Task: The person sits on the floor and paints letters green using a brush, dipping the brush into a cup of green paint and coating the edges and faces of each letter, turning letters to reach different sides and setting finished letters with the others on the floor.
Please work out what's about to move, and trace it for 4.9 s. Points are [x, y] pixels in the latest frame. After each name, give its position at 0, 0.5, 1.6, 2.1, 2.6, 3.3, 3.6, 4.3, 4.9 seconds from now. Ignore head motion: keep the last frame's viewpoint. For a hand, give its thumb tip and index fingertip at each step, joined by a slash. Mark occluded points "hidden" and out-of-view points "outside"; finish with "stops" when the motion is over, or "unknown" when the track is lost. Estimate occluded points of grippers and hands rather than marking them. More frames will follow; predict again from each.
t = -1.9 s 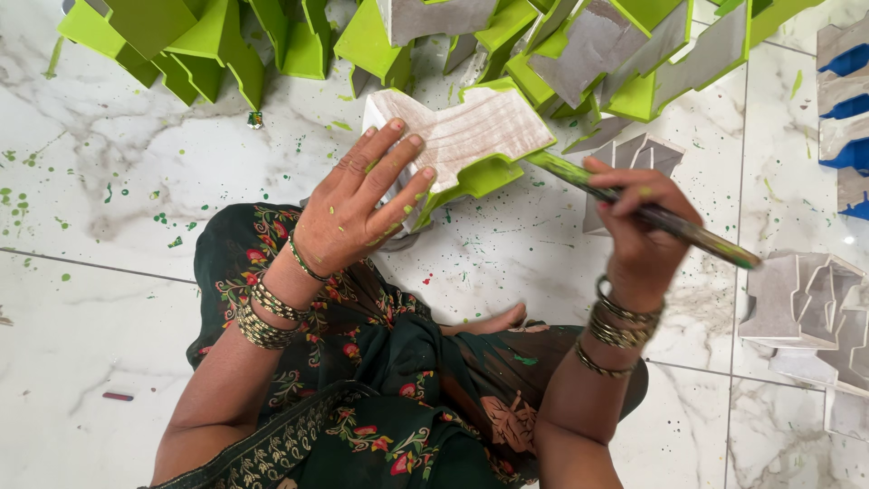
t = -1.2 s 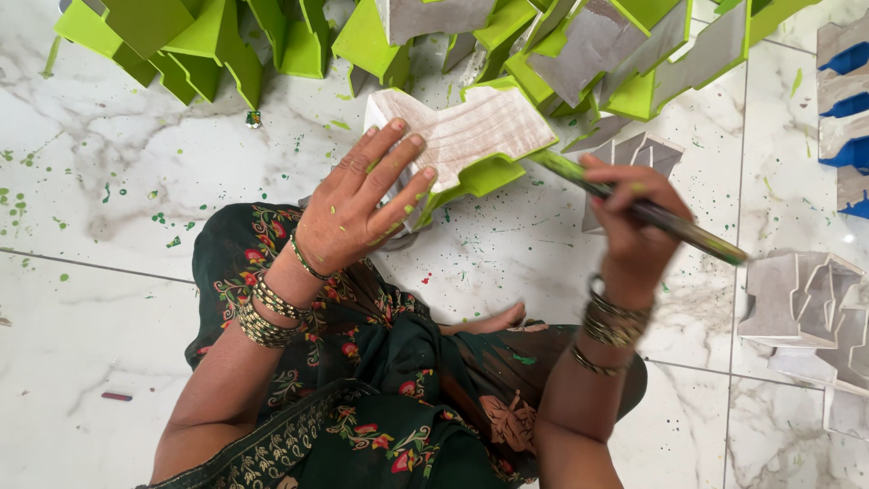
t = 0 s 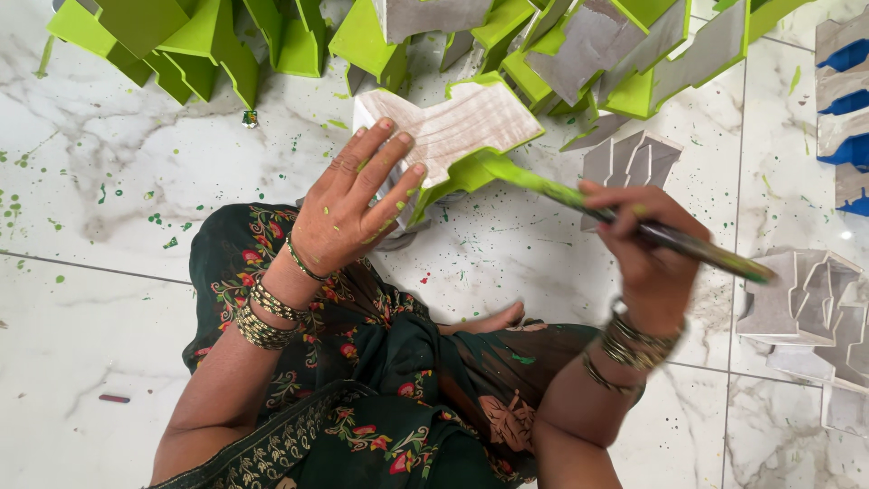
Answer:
long paintbrush: [627, 221] [607, 213] [663, 286] [616, 282] [587, 270] [567, 298] [594, 340] [654, 243] [739, 184]
green and white U-shaped letter piece: [448, 141] [457, 152] [461, 144] [464, 149] [481, 157] [501, 170] [484, 152] [471, 114] [465, 144]
left hand: [393, 201]/[420, 162] [401, 207]/[429, 174] [405, 197]/[433, 164] [411, 202]/[437, 168] [418, 212]/[442, 183] [425, 221]/[440, 206] [418, 221]/[434, 183] [423, 186]/[423, 124] [429, 202]/[400, 115]
right hand: [601, 223]/[619, 229] [559, 201]/[576, 208] [616, 275]/[635, 290] [588, 283]/[596, 289] [535, 253]/[550, 262] [526, 271]/[530, 283] [573, 342]/[574, 347] [627, 233]/[639, 249] [750, 207]/[799, 213]

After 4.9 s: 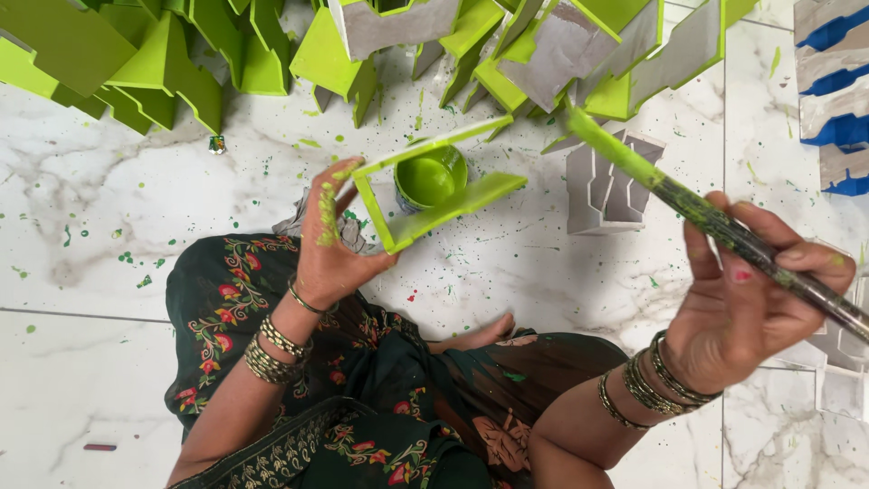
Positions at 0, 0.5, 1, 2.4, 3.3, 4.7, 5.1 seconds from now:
long paintbrush: [720, 225] [648, 241] [676, 246] [604, 289] [618, 317] [665, 309] [684, 308]
green and white U-shaped letter piece: [432, 185] [443, 211] [446, 212] [447, 212] [446, 218] [438, 214] [438, 211]
left hand: [400, 246]/[359, 162] [414, 271]/[388, 195] [416, 269]/[392, 197] [418, 271]/[396, 195] [417, 274]/[391, 199] [412, 274]/[364, 189] [414, 270]/[362, 187]
right hand: [733, 251]/[785, 258] [617, 235]/[666, 229] [653, 240]/[702, 239] [560, 280]/[587, 272] [576, 311]/[613, 302] [612, 303]/[656, 291] [642, 301]/[688, 297]

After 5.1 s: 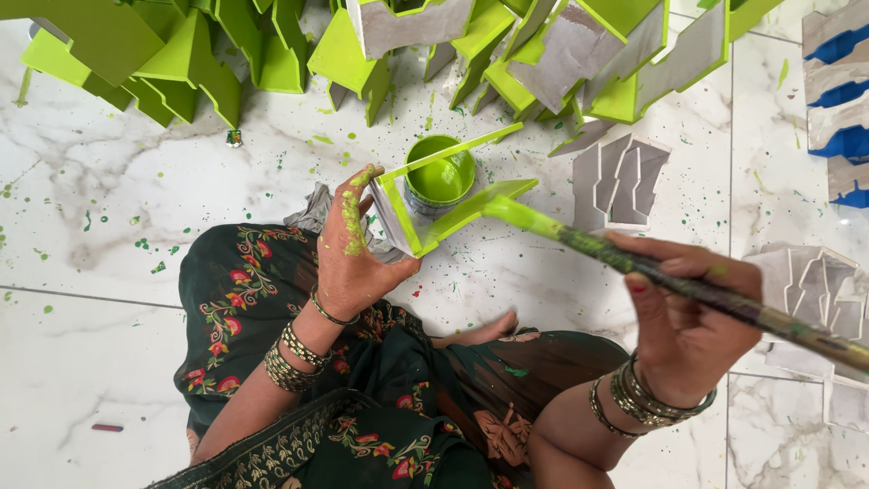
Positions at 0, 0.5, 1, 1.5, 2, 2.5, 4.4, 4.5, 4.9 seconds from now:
long paintbrush: [679, 281] [692, 238] [701, 208] [705, 198] [721, 181] [743, 168] [777, 198] stops
green and white U-shaped letter piece: [445, 192] [439, 186] [426, 164] [425, 154] [412, 160] [470, 220] outside outside outside
left hand: [420, 249]/[374, 165] [415, 245]/[364, 162] [402, 222]/[340, 148] [401, 201]/[357, 147] [343, 171]/[360, 150] [415, 233]/[421, 181] outside outside outside
right hand: [638, 274]/[683, 271] [684, 234]/[726, 237] [700, 207]/[745, 216] [710, 195]/[752, 207] [766, 194]/[767, 190] [781, 211]/[765, 199] [805, 237]/[788, 229] stops

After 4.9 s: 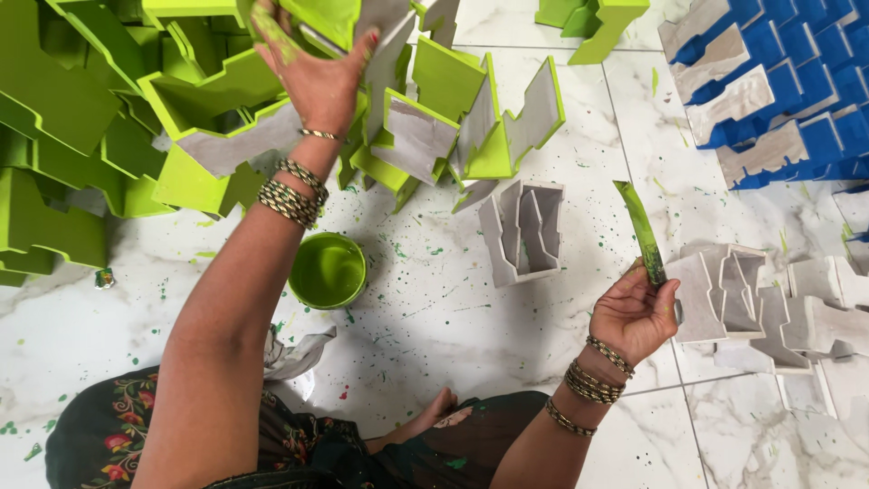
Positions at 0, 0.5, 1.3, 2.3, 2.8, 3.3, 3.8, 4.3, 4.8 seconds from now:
long paintbrush: [649, 250] [647, 250] [647, 246] [551, 255] [538, 263] [361, 280] [287, 269] [310, 297] [341, 304]
green and white U-shaped letter piece: [346, 27] [344, 25] [360, 57] hidden hidden hidden hidden hidden hidden
mostly white U-shaped letter piece: [517, 240] [517, 240] [518, 235] [403, 345] [368, 333] [190, 236] [240, 241] [225, 247] [236, 257]
left hand: [387, 10]/outside [393, 40]/outside [526, 305]/[540, 260] [358, 439]/[327, 346] [273, 430]/[249, 337] [19, 345]/[86, 289] [42, 329]/[106, 286] [49, 341]/[110, 295] [71, 353]/[116, 303]
right hand: [681, 281]/[665, 276] [683, 282]/[665, 276] [677, 275]/[663, 264] [588, 264]/[571, 255] [574, 265]/[557, 255] [337, 289]/[354, 270] [273, 278]/[266, 263] [298, 304]/[292, 297] [322, 304]/[329, 291]

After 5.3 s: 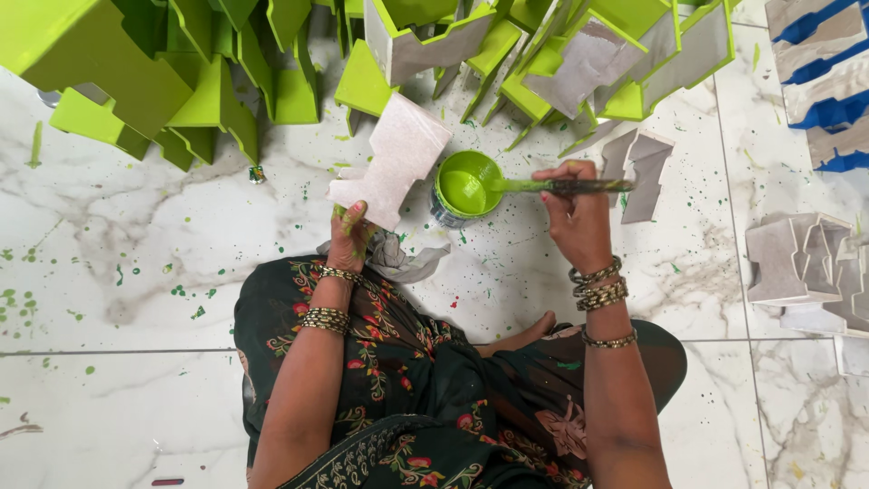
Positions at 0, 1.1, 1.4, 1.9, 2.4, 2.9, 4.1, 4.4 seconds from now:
long paintbrush: [559, 186] [674, 210] [695, 214] [701, 205] [710, 247] [706, 204] [711, 232] [720, 252]
mostly white U-shaped letter piece: [394, 162] [494, 273] [516, 271] stops
left hand: [365, 182]/[363, 157] [467, 309]/[460, 224] [485, 306]/[488, 223] [485, 313]/[489, 230] [486, 312]/[492, 228] stops
right hand: [545, 194]/[560, 178] [664, 225]/[691, 170] [680, 228]/[709, 182] [677, 222]/[712, 183] [689, 267]/[721, 221] [699, 218]/[735, 176] [659, 249]/[691, 226] [677, 261]/[714, 238]

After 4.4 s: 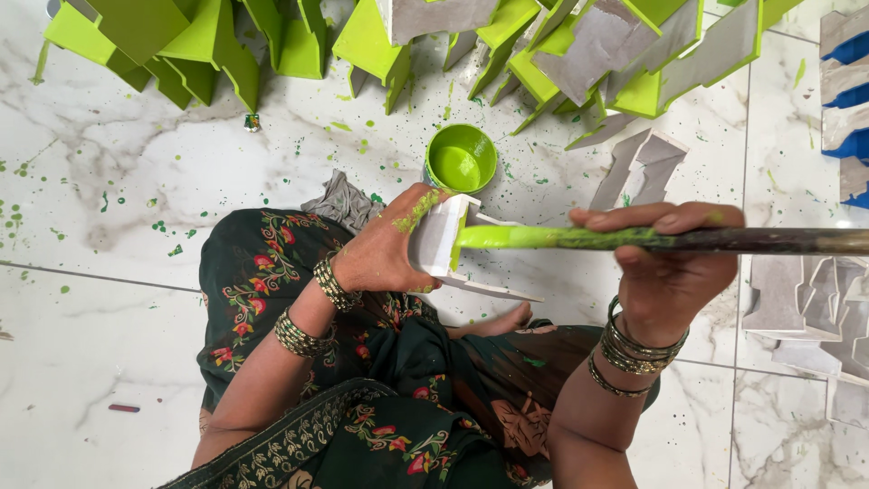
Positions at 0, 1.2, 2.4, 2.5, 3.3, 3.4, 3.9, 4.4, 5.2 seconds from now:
long paintbrush: [665, 240] [666, 283] [679, 302] [682, 304] [697, 247] [691, 243] [689, 235] [696, 245] [693, 249]
mostly white U-shaped letter piece: [470, 247] [472, 245] [476, 238] [476, 239] [486, 240] [489, 243] [490, 256] stops
left hand: [437, 285]/[454, 196] [434, 281]/[447, 190] [438, 280]/[445, 187] [437, 279]/[444, 186] [448, 279]/[461, 192] [452, 281]/[467, 198] [449, 288]/[467, 205] stops
right hand: [616, 244]/[664, 226] [605, 283]/[649, 266] [601, 296]/[643, 275] [617, 298]/[662, 280] [681, 258]/[718, 233] [648, 253]/[688, 229] [670, 243]/[711, 221] [664, 253]/[708, 228] [663, 257]/[710, 232]

